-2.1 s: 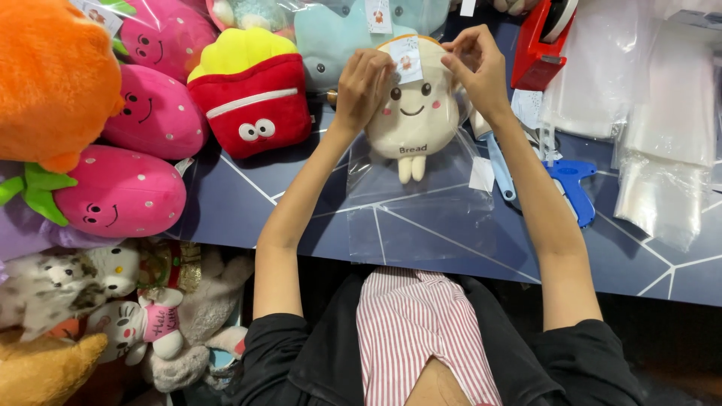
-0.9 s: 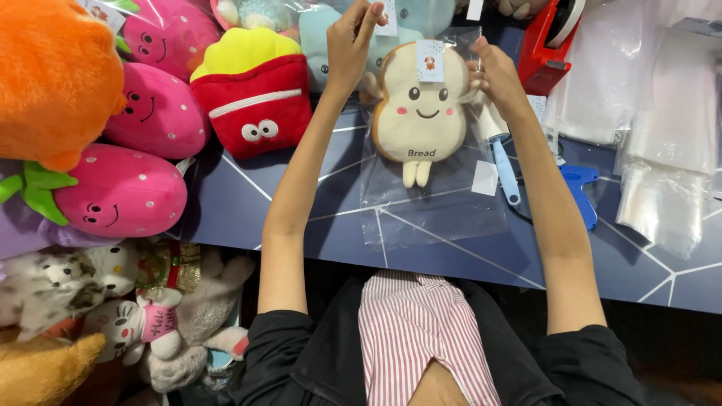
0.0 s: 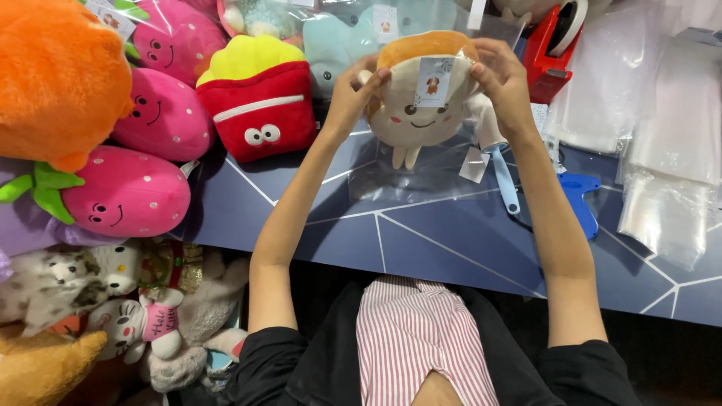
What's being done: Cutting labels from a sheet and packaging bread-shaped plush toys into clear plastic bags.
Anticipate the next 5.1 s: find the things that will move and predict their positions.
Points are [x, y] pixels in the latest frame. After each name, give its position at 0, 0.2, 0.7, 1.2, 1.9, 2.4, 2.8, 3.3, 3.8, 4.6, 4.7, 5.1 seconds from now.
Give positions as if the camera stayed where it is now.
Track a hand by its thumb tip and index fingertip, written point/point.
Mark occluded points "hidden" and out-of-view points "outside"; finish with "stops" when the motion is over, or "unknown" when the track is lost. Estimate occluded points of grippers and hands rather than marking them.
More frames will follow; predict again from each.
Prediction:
bread-shaped plush toy in a clear plastic bag: [422, 95] [422, 95] [428, 98] [413, 102] [413, 103] [416, 108] [412, 97] [415, 101] [407, 115] [417, 123] [414, 116] [408, 110]
left hand: [385, 70]/[393, 62] [390, 59]/[394, 50] [387, 99]/[374, 28] [375, 67]/[379, 51] [364, 44]/[367, 25] [346, 8]/outside [325, 0]/outside [319, 12]/outside [486, 138]/[463, 100] [358, 60]/[360, 56] [341, 50]/[353, 48] [334, 33]/[342, 35]
right hand: [472, 65]/[468, 47] [475, 51]/[470, 44] [503, 18]/[489, 28] [458, 90]/[470, 32] [465, 72]/[467, 48] [509, 36]/[524, 44] [518, 32]/[526, 41] [515, 33]/[522, 40] [473, 83]/[479, 83] [485, 62]/[484, 63] [485, 62]/[489, 62] [478, 56]/[494, 66]

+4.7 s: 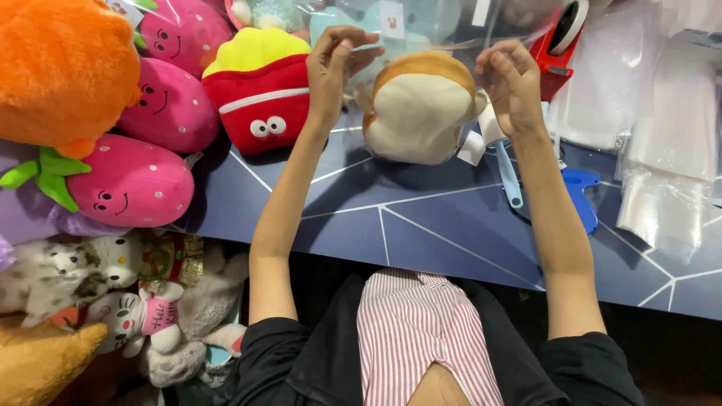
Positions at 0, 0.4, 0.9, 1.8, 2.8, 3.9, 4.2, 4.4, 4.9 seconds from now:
bread-shaped plush toy in a clear plastic bag: [420, 107] [414, 101] [417, 97] [410, 82] [406, 84] [418, 85] stops
left hand: [350, 40]/[361, 38] [343, 23]/[351, 26] [351, 21]/[358, 11] [330, 17]/[333, 29] [324, 30]/[323, 17] [333, 29]/[343, 28] [335, 38]/[344, 38] [337, 32]/[348, 38] [333, 44]/[346, 44]
right hand: [490, 55]/[494, 55] [483, 48]/[499, 59] [490, 50]/[499, 47] [524, 9]/[520, 18] [486, 36]/[495, 36] [504, 42]/[510, 48] [509, 40]/[517, 46] [511, 41]/[523, 46] [519, 42]/[518, 48]

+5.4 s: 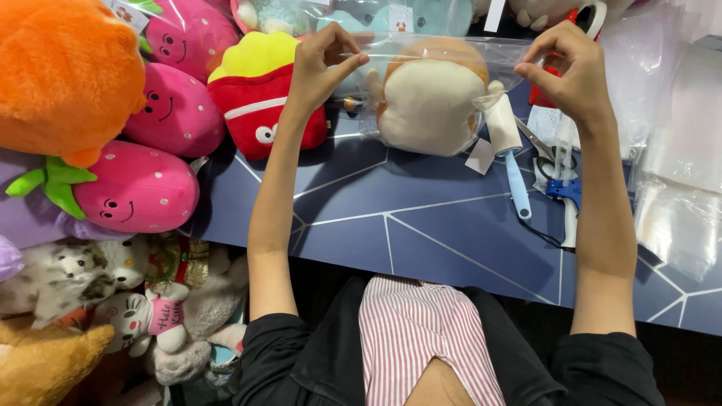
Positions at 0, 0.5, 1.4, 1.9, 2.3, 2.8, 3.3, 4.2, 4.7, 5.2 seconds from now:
left hand: [370, 57]/[354, 55] [366, 48]/[361, 37] [380, 57]/[369, 20] [364, 47]/[364, 45] [360, 54]/[355, 44] [355, 47]/[348, 39] [356, 46]/[348, 46] [355, 64]/[345, 56] [349, 50]/[342, 47] [341, 46]/[340, 30]
right hand: [513, 64]/[528, 63] [513, 56]/[530, 34] [534, 34]/[526, 34] [519, 50]/[514, 56] [524, 43]/[517, 48] [516, 69]/[530, 51] [522, 58]/[538, 53] [527, 41]/[523, 43] [537, 67]/[517, 32] [527, 50]/[524, 49]

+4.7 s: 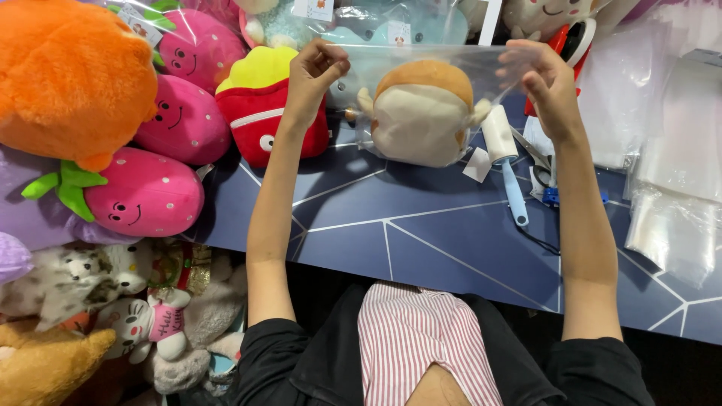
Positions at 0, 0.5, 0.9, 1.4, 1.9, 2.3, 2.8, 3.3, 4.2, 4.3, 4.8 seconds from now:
left hand: [349, 63]/[343, 60] [342, 59]/[340, 45] [338, 57]/[338, 57] [333, 58]/[338, 61] [330, 63]/[345, 76] [357, 66]/[351, 61] [356, 62]/[356, 55] [355, 68]/[348, 81] [348, 66]/[349, 76] [353, 67]/[354, 79] [381, 109]/[390, 89]
right hand: [526, 78]/[508, 46] [518, 63]/[515, 62] [511, 81]/[512, 78] [522, 78]/[500, 87] [512, 96]/[500, 95] [506, 87]/[503, 83] [516, 61]/[519, 68] [525, 64]/[515, 71] [526, 78]/[500, 85] [524, 82]/[499, 87] [486, 92]/[482, 98]

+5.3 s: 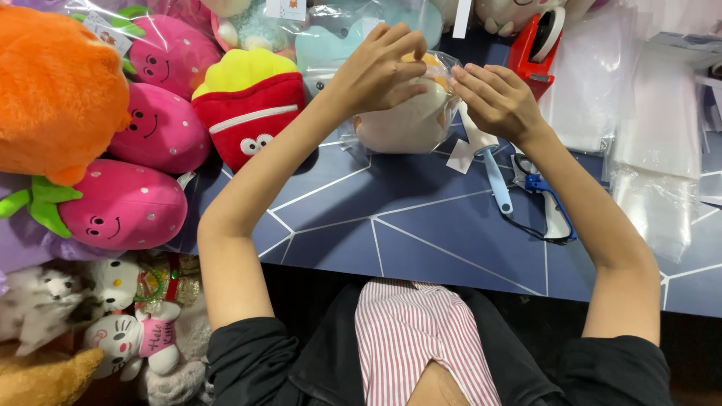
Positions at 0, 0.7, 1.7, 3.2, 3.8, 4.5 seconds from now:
small piece of clear tape: hidden hidden [541, 80] [442, 79] [441, 77] [446, 74]
left hand: [427, 87]/[414, 74] [430, 105]/[423, 83] [429, 103]/[425, 80] [440, 104]/[434, 80] stops
right hand: [463, 89]/[452, 82] [555, 64]/[556, 94] [540, 80]/[540, 90] [447, 79]/[438, 83] [449, 80]/[444, 92] [451, 70]/[450, 89]

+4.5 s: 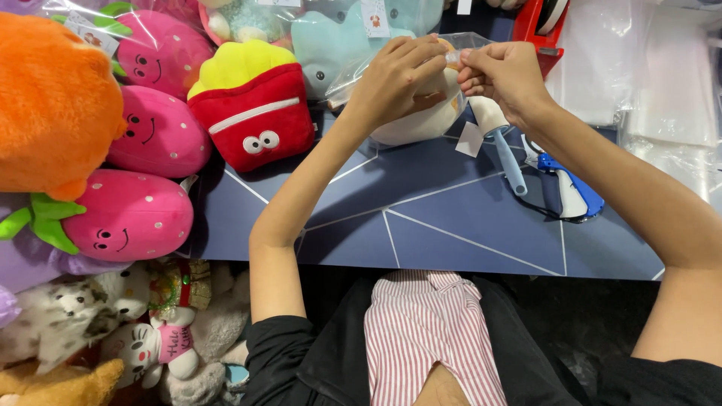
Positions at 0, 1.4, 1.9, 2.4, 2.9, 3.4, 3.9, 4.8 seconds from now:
bread-shaped plush toy in a clear plastic bag: [414, 94] [416, 93] [414, 89] [410, 92] [411, 89] [408, 87] [414, 82] [429, 79]
left hand: [443, 86]/[443, 68] [444, 85]/[442, 69] [379, 81]/[374, 40] [366, 81]/[359, 71] [345, 84]/[361, 78] [320, 81]/[347, 90] [389, 76]/[364, 72] [388, 70]/[374, 82]
right hand: [459, 52]/[459, 72] [492, 41]/[503, 52] [449, 62]/[453, 52] [462, 72]/[421, 51] [406, 54]/[405, 64] [402, 55]/[398, 66] [410, 53]/[408, 58] [574, 37]/[569, 28]

